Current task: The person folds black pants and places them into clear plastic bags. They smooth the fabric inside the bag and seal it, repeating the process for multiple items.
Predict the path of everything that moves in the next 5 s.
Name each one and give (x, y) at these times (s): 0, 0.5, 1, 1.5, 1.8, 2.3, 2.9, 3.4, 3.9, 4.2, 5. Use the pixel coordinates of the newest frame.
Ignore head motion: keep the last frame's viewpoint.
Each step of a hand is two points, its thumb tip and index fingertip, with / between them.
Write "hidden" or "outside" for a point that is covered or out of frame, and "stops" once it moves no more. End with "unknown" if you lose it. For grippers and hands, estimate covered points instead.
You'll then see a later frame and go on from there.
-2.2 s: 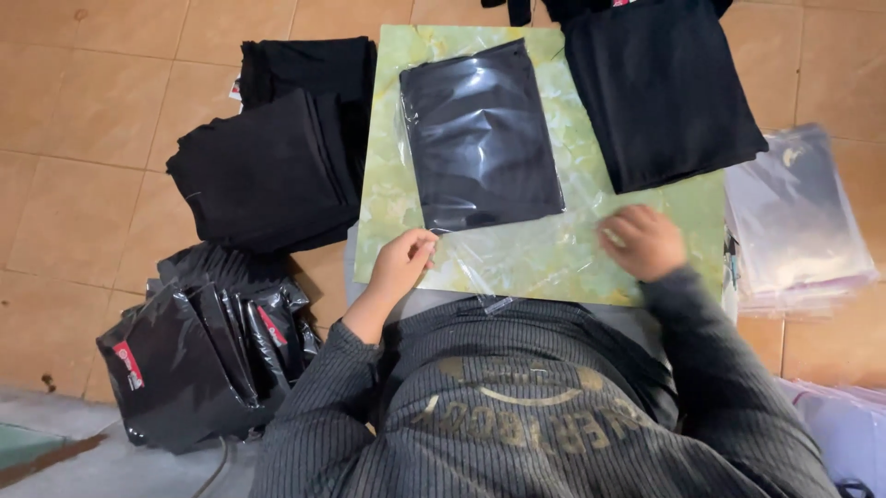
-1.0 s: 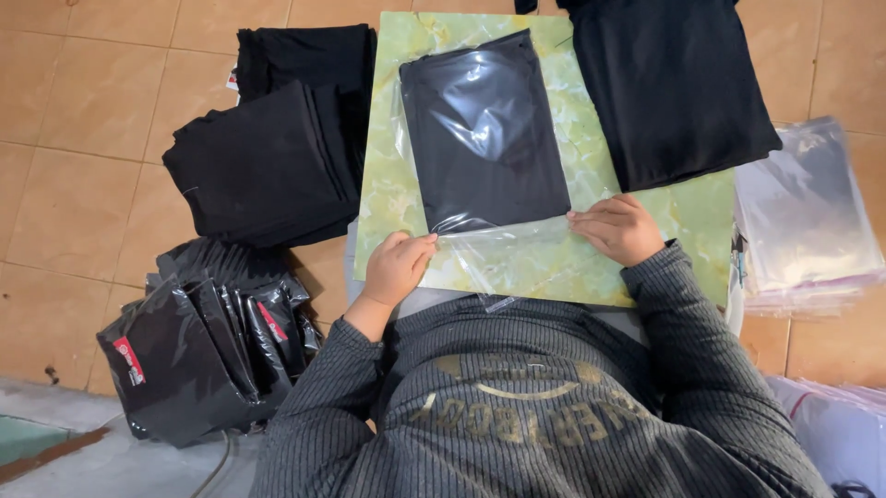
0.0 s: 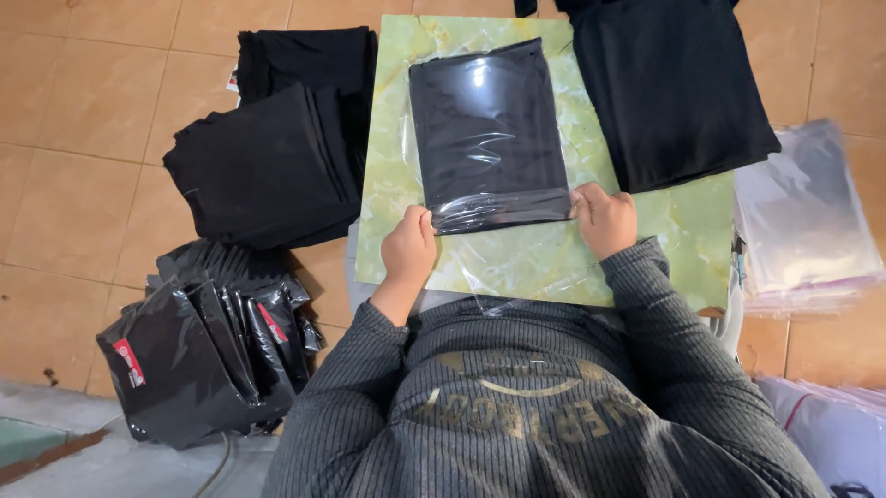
black pants packed in clear bag: (489, 136) (486, 137) (485, 152) (484, 139) (484, 144) (522, 130) (492, 188) (501, 177) (502, 181) (505, 181) (519, 191)
left hand: (429, 215)/(429, 223) (430, 210)/(427, 223) (457, 229)/(462, 205) (486, 256)/(448, 199) (488, 252)/(444, 201) (461, 222)/(461, 185) (475, 233)/(472, 185) (479, 232)/(477, 192) (476, 232)/(478, 187) (463, 209)/(447, 163) (482, 189)/(446, 157)
right hand: (573, 196)/(578, 204) (569, 192)/(580, 197) (522, 207)/(526, 182) (534, 227)/(546, 184) (556, 203)/(576, 189) (605, 175)/(610, 179) (465, 180)/(461, 134) (460, 181)/(451, 134) (486, 213)/(486, 160) (483, 211)/(484, 159) (522, 162)/(524, 127)

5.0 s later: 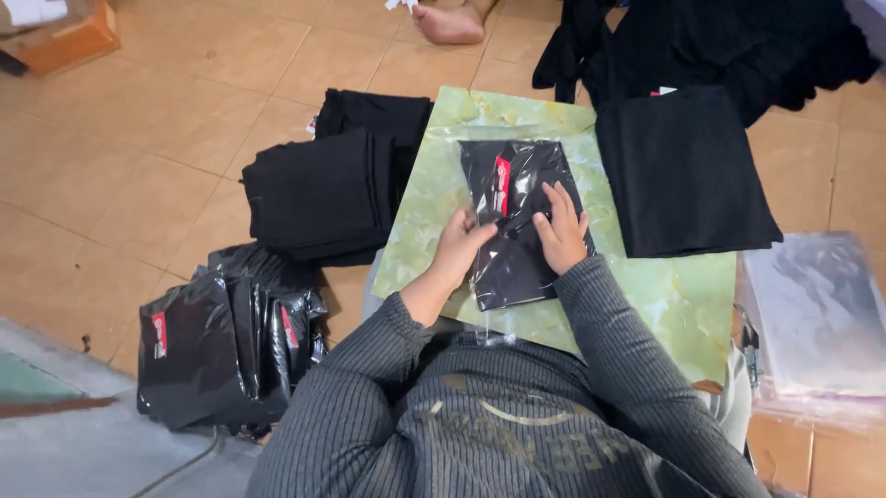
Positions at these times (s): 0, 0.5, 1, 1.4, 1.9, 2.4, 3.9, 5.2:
black pants packed in clear bag: (523, 221) (475, 206) (122, 200) (188, 353) (194, 342) stops
clear plastic bag: (491, 136) (491, 136) (507, 228) (521, 223) (512, 209) (512, 207) (482, 195) (482, 195)
folded black pants: (685, 172) (685, 172) (685, 172) (685, 172) (685, 172) (685, 172) (686, 173) (564, 257)
left hand: (498, 226)/(472, 198) (444, 218)/(406, 172) (160, 258)/(89, 200) (289, 289)/(269, 263) (518, 273)/(531, 267) (506, 187)/(499, 154) (512, 189)/(497, 151) (471, 165)/(479, 142)
right hand: (537, 212)/(543, 185) (555, 207)/(553, 191) (519, 240)/(519, 210) (517, 239)/(510, 201) (504, 221)/(509, 181) (516, 209)/(519, 182) (721, 182)/(748, 186) (636, 283)/(655, 305)

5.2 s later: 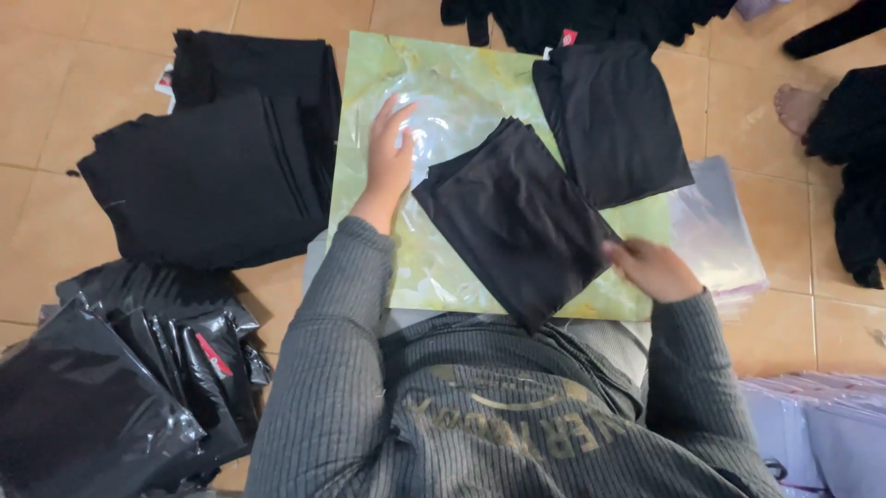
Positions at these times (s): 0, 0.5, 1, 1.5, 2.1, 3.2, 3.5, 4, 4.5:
clear plastic bag: (422, 159) (422, 159) (422, 159) (422, 159) (422, 159) (457, 195) (455, 187) (468, 186) (481, 194)
folded black pants: (515, 221) (515, 222) (530, 221) (540, 215) (531, 201) (593, 231) (574, 225) (592, 236) (586, 236)
red label card: hidden hidden hidden (496, 214) (455, 178) hidden hidden hidden hidden
left hand: (409, 132)/(416, 104) (459, 205)/(420, 187) (463, 180)/(441, 152) (474, 149)/(458, 123) (455, 160)/(468, 159) (499, 231)/(503, 220) (512, 260)/(494, 249) (483, 212)/(477, 217) (517, 288)/(499, 252)
right hand: (599, 244)/(611, 259) (522, 178)/(558, 157) (526, 175)/(517, 142) (513, 179)/(519, 163) (529, 155)/(528, 147) (537, 114)/(527, 127) (549, 139)/(538, 163) (570, 133)/(561, 154) (581, 176)/(574, 175)

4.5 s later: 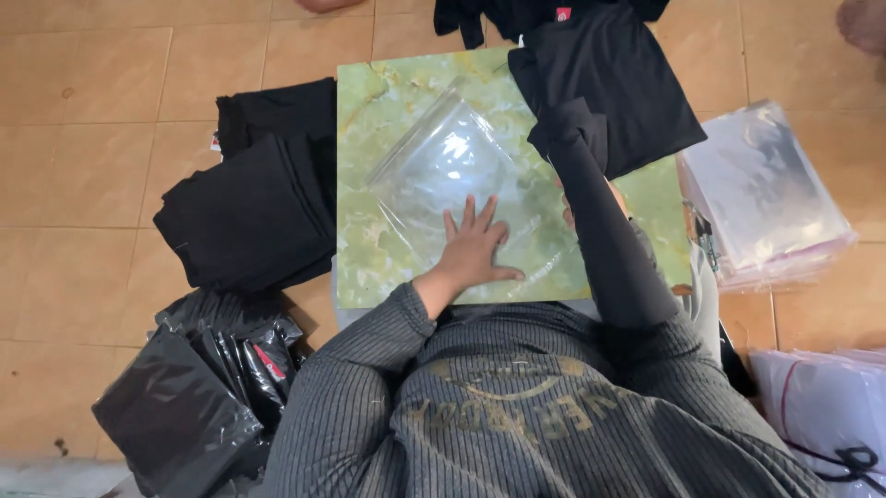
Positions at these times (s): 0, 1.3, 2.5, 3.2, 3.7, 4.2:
clear plastic bag: (464, 191) (453, 166) (423, 169) (423, 157) (413, 178) (381, 185)
folded black pants: (598, 214) (563, 276) (527, 237) (516, 197) (510, 197) (489, 212)
left hand: (520, 276)/(500, 244) (502, 197)/(507, 182) (499, 194)/(501, 152) (456, 196)/(428, 182) (468, 202)/(477, 210) (455, 205)/(462, 216)
right hand: (570, 156)/(566, 156) (528, 233)/(534, 225) (504, 199)/(500, 185) (519, 154)/(519, 151) (509, 153)/(515, 139) (469, 191)/(490, 150)

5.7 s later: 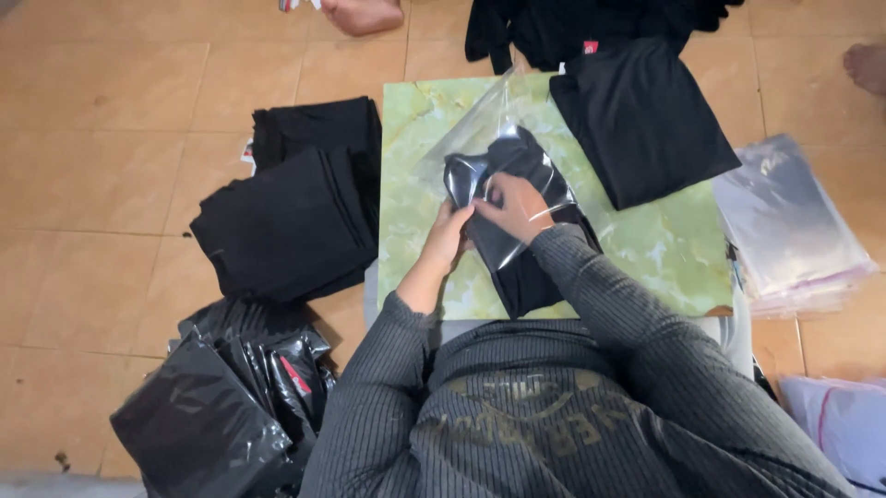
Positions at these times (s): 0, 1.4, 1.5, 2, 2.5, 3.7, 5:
clear plastic bag: (498, 166) (490, 169) (486, 165) (505, 178) (510, 176) (507, 173) (526, 217)
folded black pants: (519, 221) (522, 215) (520, 212) (524, 223) (528, 222) (519, 221) (532, 256)
left hand: (471, 200)/(467, 188) (455, 204)/(458, 196) (451, 204)/(453, 196) (454, 200)/(450, 200) (471, 245)/(469, 250) (460, 252)/(451, 251) (474, 316)/(473, 315)
right hand: (474, 203)/(484, 187) (473, 191)/(497, 136) (470, 190)/(492, 134) (561, 227)/(562, 217) (580, 205)/(574, 200) (589, 222)/(574, 211) (605, 288)/(601, 299)

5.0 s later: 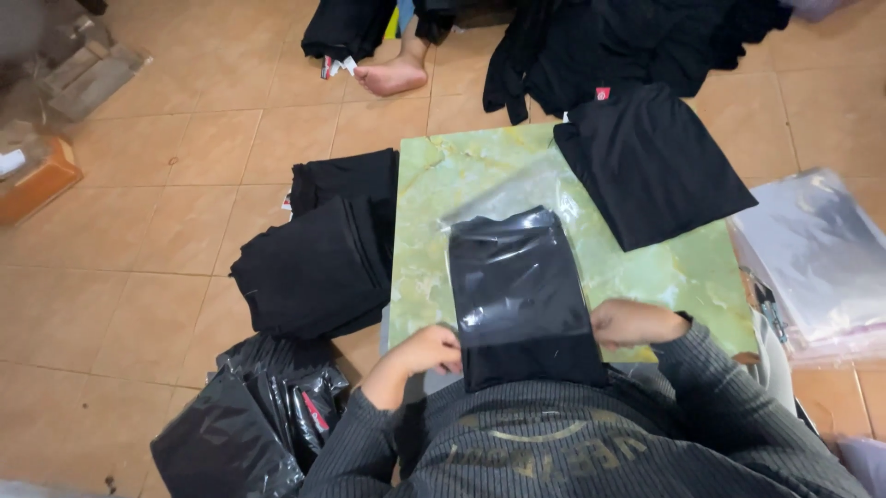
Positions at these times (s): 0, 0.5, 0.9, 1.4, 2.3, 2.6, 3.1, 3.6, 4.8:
clear plastic bag: (515, 260) (506, 249) (503, 250) (501, 270) (494, 238) (490, 231) (496, 230) (514, 242) (518, 245)
folded black pants: (522, 297) (503, 239) (500, 244) (501, 275) (493, 234) (488, 225) (496, 226) (519, 246) (520, 245)
left hand: (463, 356)/(465, 355) (470, 348)/(472, 347) (463, 348)/(464, 340) (466, 348)/(464, 356) (466, 319)/(460, 325) (483, 317)/(467, 297) (511, 299)/(507, 298) (475, 254)/(455, 222) (473, 259)/(430, 216)
right hand: (597, 331)/(593, 342) (587, 325)/(579, 334) (590, 318)/(579, 324) (586, 331)/(584, 341) (580, 291)/(581, 297) (581, 284)/(578, 272) (503, 279)/(491, 246) (471, 242)/(460, 215) (510, 299)/(487, 270)

